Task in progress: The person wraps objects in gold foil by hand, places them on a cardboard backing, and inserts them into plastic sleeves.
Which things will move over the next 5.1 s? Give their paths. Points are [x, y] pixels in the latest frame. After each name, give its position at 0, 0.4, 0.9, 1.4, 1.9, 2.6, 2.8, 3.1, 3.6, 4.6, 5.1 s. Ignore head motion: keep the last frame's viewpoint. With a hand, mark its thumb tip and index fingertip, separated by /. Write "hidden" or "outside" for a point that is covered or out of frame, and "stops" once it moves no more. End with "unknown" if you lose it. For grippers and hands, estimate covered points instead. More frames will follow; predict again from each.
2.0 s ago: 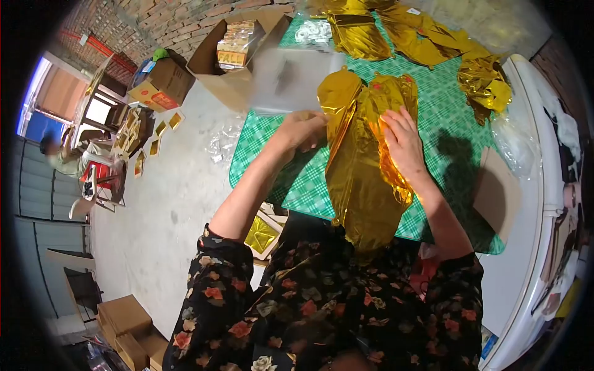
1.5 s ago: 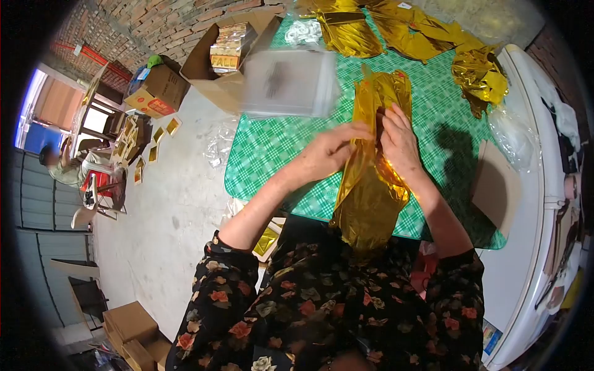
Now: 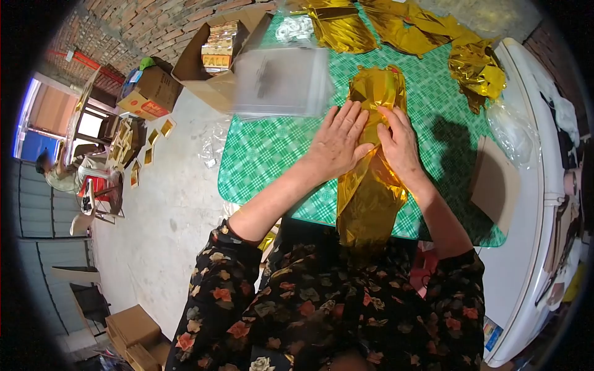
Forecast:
left hand: [371, 147]/[364, 112] [369, 153]/[367, 115] [367, 158]/[370, 119] unknown
right hand: [380, 126]/[382, 109] [380, 126]/[382, 106] [380, 124]/[383, 108] [385, 122]/[385, 106] [388, 126]/[385, 106] [388, 130]/[386, 107] [389, 127]/[387, 105] [397, 116]/[398, 95] [374, 129]/[380, 99] [388, 136]/[386, 108] [462, 190]/[486, 168]

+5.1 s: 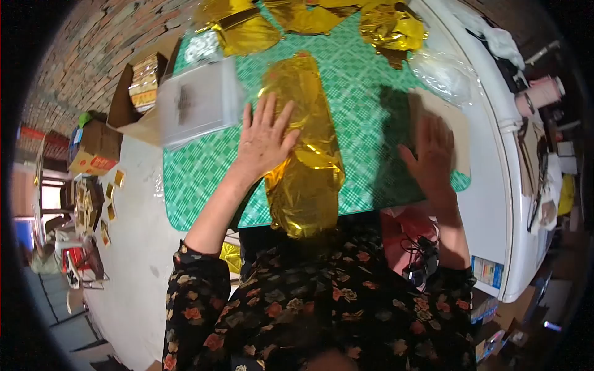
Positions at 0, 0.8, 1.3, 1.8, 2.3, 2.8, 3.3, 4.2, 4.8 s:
cardboard backing card: [442, 128] [399, 115] [293, 86] [299, 81] [312, 67] [311, 67] [306, 64] [317, 70] [315, 72]
right hand: [403, 147]/[422, 117] [393, 137]/[393, 128] [281, 130]/[273, 118] [290, 112]/[279, 105] [315, 73]/[324, 53] [284, 86]/[283, 75] [260, 92]/[268, 84] [310, 60]/[303, 40] [305, 62]/[306, 46]

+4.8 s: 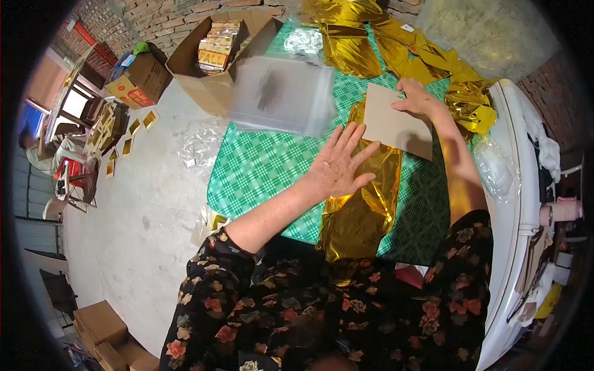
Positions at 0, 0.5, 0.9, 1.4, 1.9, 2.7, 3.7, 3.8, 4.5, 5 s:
gold foil balloon: [368, 190] [366, 191] [366, 191] [365, 194] [357, 206] [363, 192] [364, 190] [364, 191] [362, 198] [359, 207]
cardboard backing card: [399, 121] [399, 128] [420, 147] [396, 152] [368, 157] [379, 111] [380, 108] [379, 114] [380, 128] [379, 135]
right hand: [394, 107]/[398, 92] [400, 116]/[407, 102] [427, 137]/[440, 127] [407, 143]/[423, 132] [376, 158]/[391, 134] [385, 77]/[387, 73] [390, 78]/[391, 76] [386, 81]/[387, 81] [379, 97]/[380, 89] [375, 251]/[371, 221]

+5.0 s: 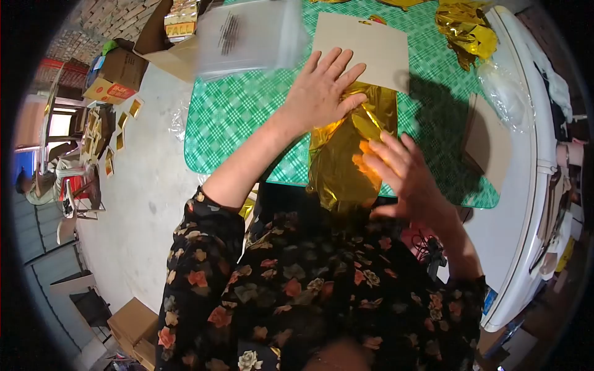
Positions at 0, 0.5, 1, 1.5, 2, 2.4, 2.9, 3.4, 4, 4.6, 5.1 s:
gold foil balloon: [353, 137] [353, 145] [372, 106] [361, 134] [360, 137] [361, 138] [384, 58] [369, 49] [368, 47] [370, 52] [375, 109]
left hand: [361, 98]/[362, 63] [356, 91]/[359, 64] [348, 81]/[359, 65] [347, 86]/[360, 66] [348, 86]/[360, 69] [348, 88]/[360, 70] [331, 73]/[341, 67] [341, 52]/[340, 55] [345, 53]/[328, 62] [337, 87]/[347, 71] [322, 116]/[346, 95]
right hand: [378, 188]/[367, 150] [368, 191]/[350, 165] [400, 142]/[399, 138] [371, 182]/[363, 162] [392, 162]/[378, 146] [391, 159]/[380, 147] [407, 86]/[404, 88] [413, 40]/[398, 44] [399, 74]/[397, 68] [395, 92]/[396, 81] [388, 130]/[390, 99]

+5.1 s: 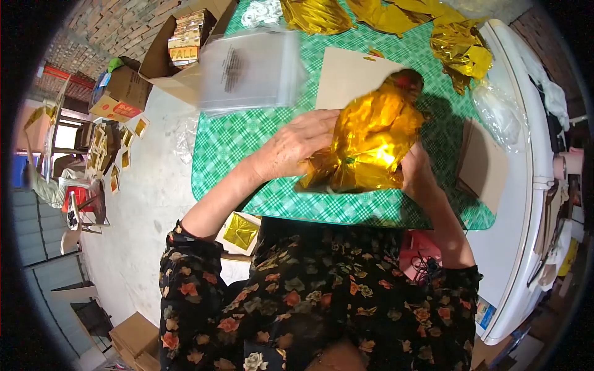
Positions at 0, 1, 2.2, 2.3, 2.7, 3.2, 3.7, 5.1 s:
gold foil balloon: [369, 147] [357, 178] [368, 81] [368, 82] [368, 82] [366, 84] [352, 183] [350, 188]
left hand: [319, 155]/[341, 135] [332, 132]/[346, 112] [335, 82]/[326, 82] [336, 83]/[326, 82] [332, 92]/[328, 89] [328, 125]/[327, 112] [325, 142]/[337, 128] [332, 152]/[343, 129]
right hand: [382, 164]/[384, 135] [391, 148]/[383, 130] [392, 111]/[402, 109] [391, 112]/[401, 109] [390, 119]/[393, 113] [388, 131]/[392, 115] [395, 157]/[387, 142] [385, 164]/[375, 138]

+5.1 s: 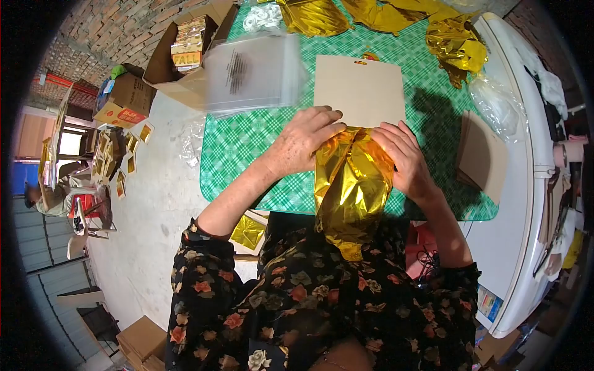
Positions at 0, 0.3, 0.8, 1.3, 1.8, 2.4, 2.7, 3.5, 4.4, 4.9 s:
gold foil balloon: [353, 181] [352, 181] [350, 183] [349, 185] [383, 148] [362, 93] [363, 92] stops
left hand: [335, 147]/[345, 125] [334, 148]/[345, 125] [335, 150]/[347, 126] [333, 149]/[344, 129] [333, 139]/[340, 126] [331, 96]/[323, 80] [341, 102]/[344, 75] [362, 130]/[370, 98] [362, 130]/[369, 102] [369, 125]/[374, 91]
right hand: [386, 157]/[375, 133] [379, 159]/[371, 136] [370, 162]/[360, 132] [370, 170]/[360, 144] [388, 151]/[383, 139] [393, 114]/[399, 102] [389, 117]/[400, 101] [392, 126]/[405, 103] [378, 163]/[383, 140] [384, 160]/[389, 141]

